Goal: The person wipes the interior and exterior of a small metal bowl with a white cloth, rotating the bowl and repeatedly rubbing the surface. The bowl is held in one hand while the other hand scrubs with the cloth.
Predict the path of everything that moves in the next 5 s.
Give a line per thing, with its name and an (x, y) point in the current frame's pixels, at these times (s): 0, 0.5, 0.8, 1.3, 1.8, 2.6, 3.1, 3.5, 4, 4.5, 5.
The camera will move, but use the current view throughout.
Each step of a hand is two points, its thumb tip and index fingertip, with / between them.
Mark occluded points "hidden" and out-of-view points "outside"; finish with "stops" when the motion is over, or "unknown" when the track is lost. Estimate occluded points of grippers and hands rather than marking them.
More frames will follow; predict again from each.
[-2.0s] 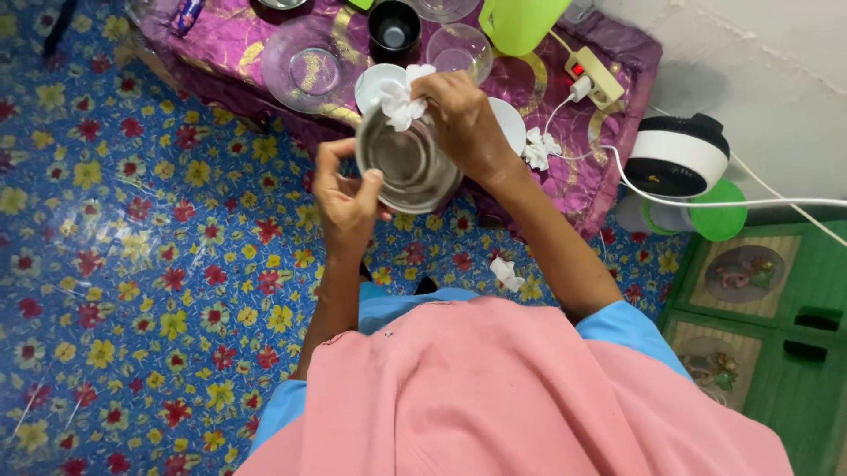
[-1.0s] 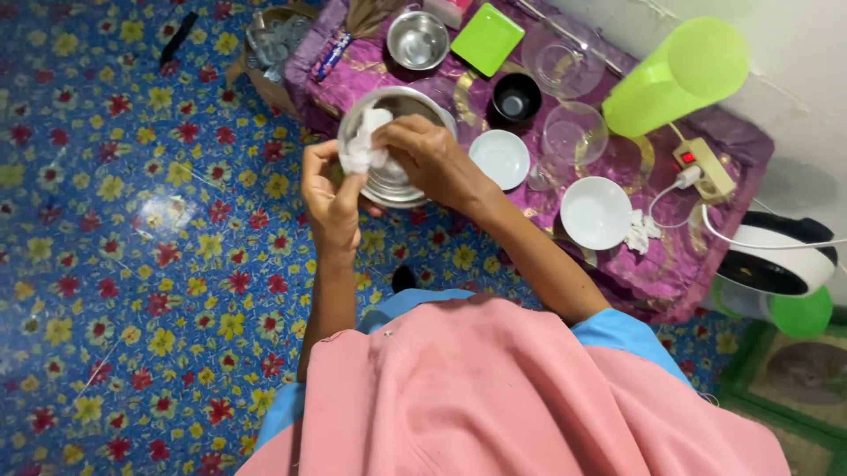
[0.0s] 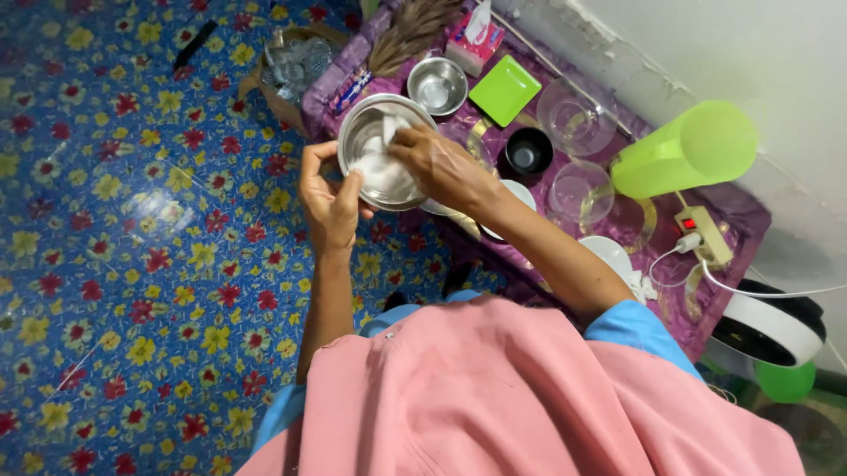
stainless steel bowl: (389, 151) (373, 121) (433, 127) (420, 144) (394, 157) (428, 159) (473, 156) (486, 162) (475, 167) (447, 166) (403, 149)
white wiping tissue: (380, 159) (416, 134) (404, 115) (390, 131) (360, 102) (387, 112) (436, 143) (455, 173) (445, 179) (443, 115) (417, 97)
left hand: (352, 171)/(340, 143) (342, 152)/(322, 132) (402, 153)/(385, 126) (382, 162)/(372, 137) (365, 168)/(352, 149) (394, 167)/(387, 152) (437, 167)/(424, 148) (449, 173)/(439, 153) (441, 178)/(433, 158) (417, 173)/(407, 159) (370, 167)/(356, 152)
right hand: (401, 159)/(387, 161) (445, 141)/(427, 123) (428, 123)/(413, 110) (399, 139)/(387, 129) (377, 110)/(373, 103) (426, 124)/(395, 103) (452, 159)/(443, 147) (476, 174)/(468, 172) (457, 187)/(441, 178) (460, 123)/(453, 105) (437, 123)/(426, 95)

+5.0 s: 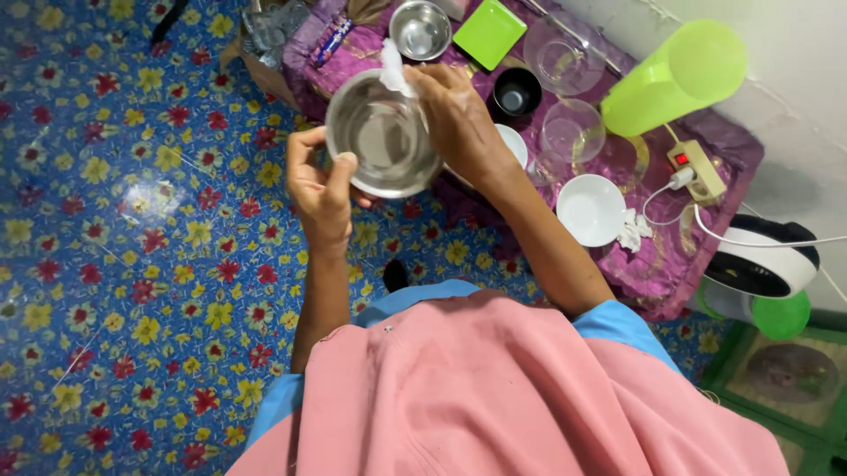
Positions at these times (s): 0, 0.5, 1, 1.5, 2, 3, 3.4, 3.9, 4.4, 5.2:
stainless steel bowl: (385, 134) (386, 128) (353, 124) (355, 120) (353, 126) (326, 132) (405, 142) (510, 134) (546, 150) (430, 102)
white wiping tissue: (396, 73) (333, 96) (322, 123) (339, 109) (340, 117) (353, 87) (373, 86) (471, 122) (504, 155) (426, 113)
left hand: (351, 156)/(335, 140) (355, 148)/(337, 130) (317, 151)/(298, 130) (321, 148)/(304, 128) (320, 153)/(302, 131) (291, 162)/(270, 145) (368, 157)/(353, 141) (470, 150)/(455, 135) (510, 154)/(498, 140) (398, 119)/(382, 107)
right hand: (420, 101)/(405, 70) (357, 116)/(337, 97) (354, 138)/(344, 133) (385, 124)/(362, 115) (372, 122)/(362, 116) (378, 108)/(369, 81) (404, 99)/(385, 73) (482, 143)/(475, 120) (514, 178)/(504, 166) (445, 119)/(437, 107)

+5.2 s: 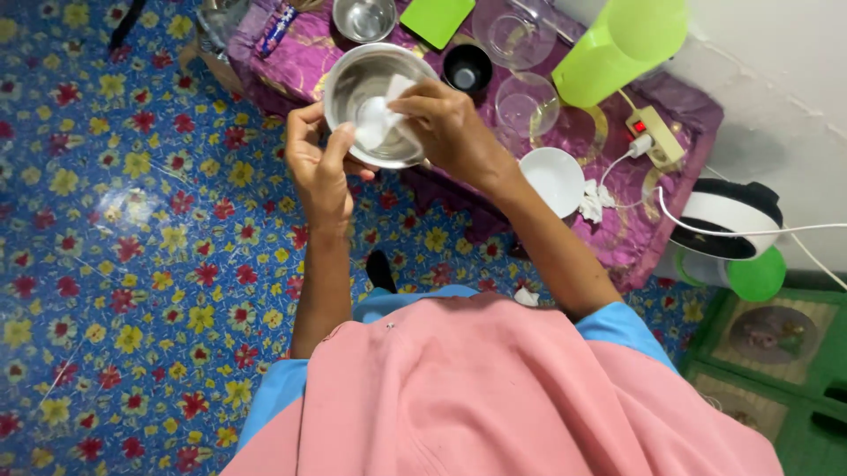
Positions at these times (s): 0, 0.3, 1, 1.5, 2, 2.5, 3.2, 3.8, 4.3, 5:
stainless steel bowl: (383, 106) (338, 97) (362, 131) (404, 133) (410, 127) (391, 132) (369, 174) (355, 171) (269, 97) (294, 107)
white wiping tissue: (381, 116) (359, 155) (354, 127) (373, 109) (446, 128) (445, 89) (352, 91) (347, 93) (321, 124) (273, 98)
left hand: (350, 125)/(335, 113) (297, 120)/(280, 102) (326, 148)/(314, 133) (365, 148)/(357, 136) (372, 149)/(358, 133) (350, 151)/(336, 136) (316, 171)/(311, 150) (309, 171)/(297, 160) (240, 139)/(221, 134) (263, 141)/(247, 126)
right hand: (400, 121)/(392, 109) (373, 143)/(361, 150) (368, 126)/(345, 117) (387, 112)/(359, 98) (452, 138)/(444, 138) (465, 95)/(456, 78) (366, 139)/(363, 140) (384, 105)/(360, 101) (344, 102)/(322, 99) (297, 139)/(279, 132)

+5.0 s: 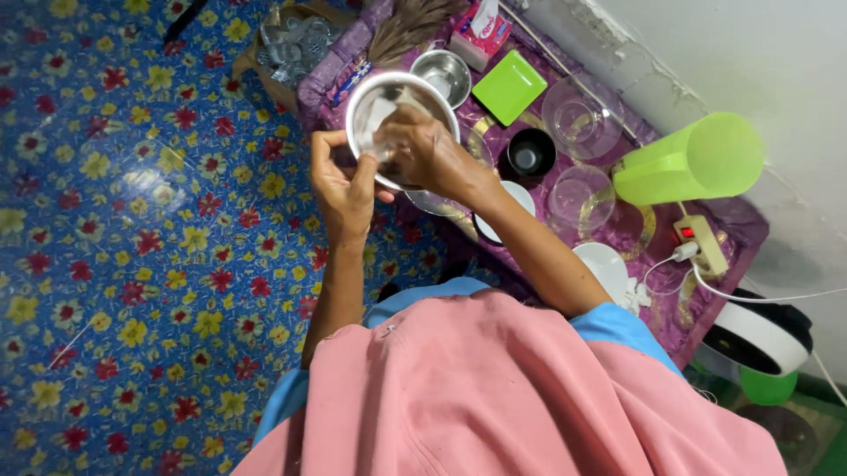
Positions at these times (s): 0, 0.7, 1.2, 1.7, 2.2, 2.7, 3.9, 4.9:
stainless steel bowl: (402, 130) (410, 144) (459, 149) (511, 169) (532, 185) (511, 176) (381, 143) (486, 166)
white wiping tissue: (380, 118) (391, 132) (433, 133) (492, 153) (507, 140) (465, 158) (389, 109) (562, 168)
left hand: (367, 155)/(356, 139) (372, 161)/(362, 149) (427, 167)/(412, 160) (475, 182)/(463, 173) (497, 195)/(485, 188) (468, 191)/(459, 182) (347, 170)/(331, 158) (450, 189)/(433, 178)
right hand: (391, 158)/(378, 148) (400, 153)/(395, 148) (452, 122)/(444, 119) (499, 173)/(496, 149) (508, 158)/(510, 134) (469, 163)/(466, 142) (410, 129)/(400, 100) (562, 192)/(562, 181)

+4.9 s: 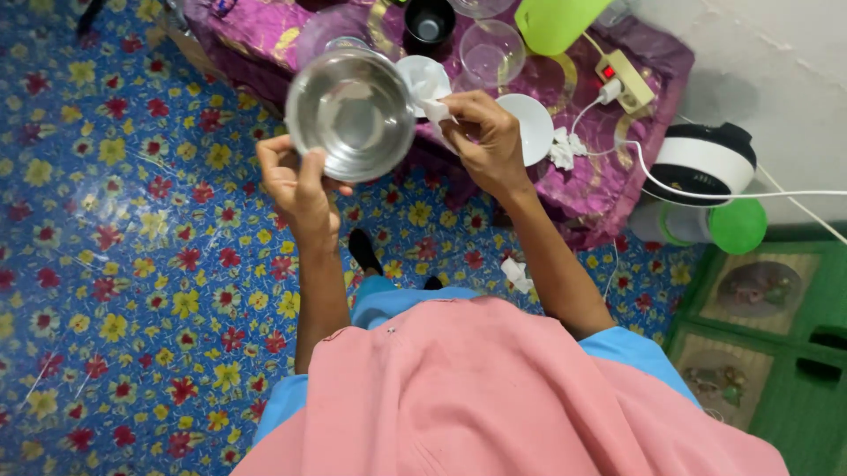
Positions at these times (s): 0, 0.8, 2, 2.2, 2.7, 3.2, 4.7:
stainless steel bowl: (351, 114) (350, 113) (221, 93) (236, 95) (188, 83) (191, 63) (196, 113)
white wiping tissue: (430, 98) (417, 146) (213, 75) (209, 94) (193, 65) (185, 78) (173, 97)
left hand: (317, 149)/(296, 141) (323, 151)/(304, 145) (191, 125)/(171, 121) (198, 127)/(183, 113) (152, 118)/(135, 105) (160, 103)/(138, 90) (158, 144)/(142, 131)
right hand: (439, 124)/(433, 112) (403, 149)/(400, 136) (245, 89)/(233, 78) (236, 122)/(222, 118) (234, 88)/(219, 90) (217, 111)/(199, 111) (207, 103)/(189, 101)

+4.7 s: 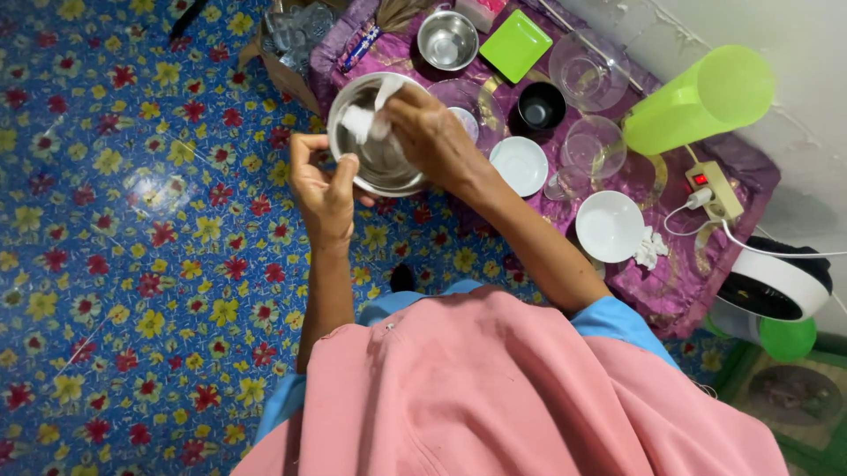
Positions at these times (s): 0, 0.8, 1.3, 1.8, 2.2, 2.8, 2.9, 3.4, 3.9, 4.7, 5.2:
stainless steel bowl: (385, 134) (486, 146) (571, 169) (576, 175) (523, 147) (430, 120) (413, 113) (399, 113) (396, 99) (365, 84) (396, 101)
white wiping tissue: (367, 116) (468, 164) (541, 187) (575, 129) (502, 115) (400, 108) (409, 99) (379, 121) (367, 102) (386, 47) (366, 105)
left hand: (348, 156)/(336, 143) (444, 161)/(434, 149) (536, 183)/(518, 177) (544, 185)/(527, 177) (490, 162)/(473, 156) (391, 136)/(382, 126) (376, 131)/(366, 119) (363, 131)/(352, 120) (361, 119)/(345, 112) (330, 111)/(313, 109) (363, 115)/(346, 114)
right hand: (391, 126)/(379, 122) (489, 175)/(479, 165) (564, 185)/(551, 187) (581, 141)/(594, 115) (518, 123)/(523, 115) (420, 112)/(424, 117) (434, 113)/(432, 114) (402, 145)/(389, 147) (380, 124)/(375, 128) (402, 53)/(396, 60) (372, 125)/(363, 116)

